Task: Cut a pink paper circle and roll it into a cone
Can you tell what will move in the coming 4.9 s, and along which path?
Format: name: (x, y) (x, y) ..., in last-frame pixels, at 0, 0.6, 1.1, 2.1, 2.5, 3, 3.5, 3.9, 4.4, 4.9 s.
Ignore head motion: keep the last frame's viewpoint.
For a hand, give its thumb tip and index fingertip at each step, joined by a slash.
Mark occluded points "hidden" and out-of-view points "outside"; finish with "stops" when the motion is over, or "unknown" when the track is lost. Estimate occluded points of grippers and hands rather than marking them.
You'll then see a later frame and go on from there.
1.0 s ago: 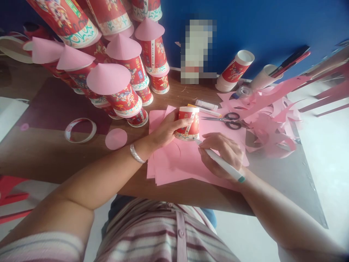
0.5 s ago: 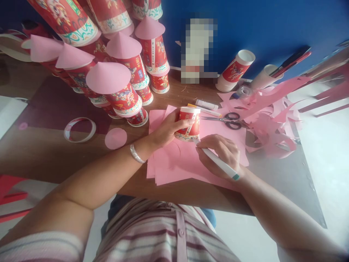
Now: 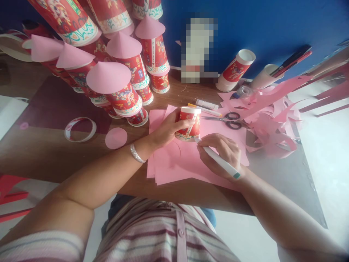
white marker with green end: (218, 159) (218, 160) (218, 161) (219, 159) (220, 160) (219, 161) (217, 161) (217, 160) (226, 159) (225, 161)

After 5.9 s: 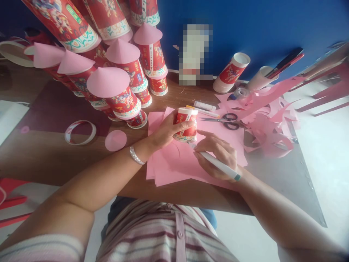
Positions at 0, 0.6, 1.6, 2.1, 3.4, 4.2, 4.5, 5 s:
right hand: (196, 150)/(195, 155) (201, 144)/(199, 148) (197, 144)/(196, 147) (200, 145)/(197, 149) (201, 144)/(199, 149) (197, 144)/(195, 149) (200, 143)/(198, 148) (201, 144)/(199, 150)

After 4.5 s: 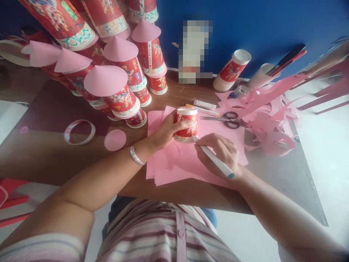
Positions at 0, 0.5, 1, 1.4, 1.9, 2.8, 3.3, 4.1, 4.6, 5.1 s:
white marker with green end: (214, 159) (218, 161) (214, 164) (217, 164) (214, 162) (212, 161) (213, 160) (217, 165) (212, 165) (215, 163)
left hand: (195, 121)/(192, 117) (193, 120)/(193, 116) (191, 119)/(194, 114) (194, 122)/(194, 113) (192, 121)/(193, 114) (193, 124)/(194, 113) (193, 123)/(194, 113) (192, 121)/(193, 115) (189, 119)/(194, 110) (195, 121)/(193, 113)
right hand: (200, 142)/(198, 147) (200, 143)/(199, 149) (195, 151)/(193, 155) (197, 147)/(196, 152) (198, 145)/(195, 150) (197, 143)/(194, 146) (199, 143)/(196, 148) (199, 146)/(198, 154) (195, 149)/(194, 155) (198, 145)/(197, 149)

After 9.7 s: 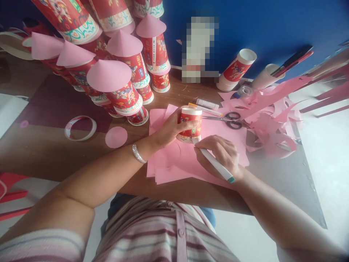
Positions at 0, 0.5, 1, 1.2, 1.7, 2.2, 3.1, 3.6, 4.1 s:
white marker with green end: (215, 163) (214, 163) (214, 163) (213, 162) (218, 163) (221, 159) (216, 158) stops
right hand: (199, 145)/(196, 151) (199, 145)/(196, 151) (200, 145)/(196, 151) (199, 145)/(196, 151) (202, 145)/(199, 151) (205, 141)/(204, 147) (202, 141)/(201, 147) stops

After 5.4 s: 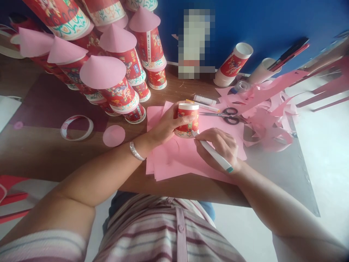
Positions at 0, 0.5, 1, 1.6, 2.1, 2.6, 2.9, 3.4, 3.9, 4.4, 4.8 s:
white marker with green end: (214, 154) (217, 154) (216, 155) (215, 154) (221, 154) (218, 158) (214, 158) (218, 154) (217, 153) (217, 152) (219, 150)
left hand: (197, 117)/(194, 107) (197, 115)/(194, 108) (196, 116)/(192, 111) (195, 117)/(194, 109) (195, 116)/(194, 110) (191, 112)/(195, 104) (192, 111)/(195, 108) (195, 113)/(194, 111) stops
right hand: (199, 138)/(195, 141) (201, 137)/(198, 143) (199, 138)/(197, 143) (200, 137)/(198, 142) (204, 135)/(204, 140) (199, 143)/(197, 148) (196, 143)/(194, 149) (202, 137)/(200, 141) (202, 137)/(197, 140) (202, 135)/(199, 140) (205, 133)/(202, 139)

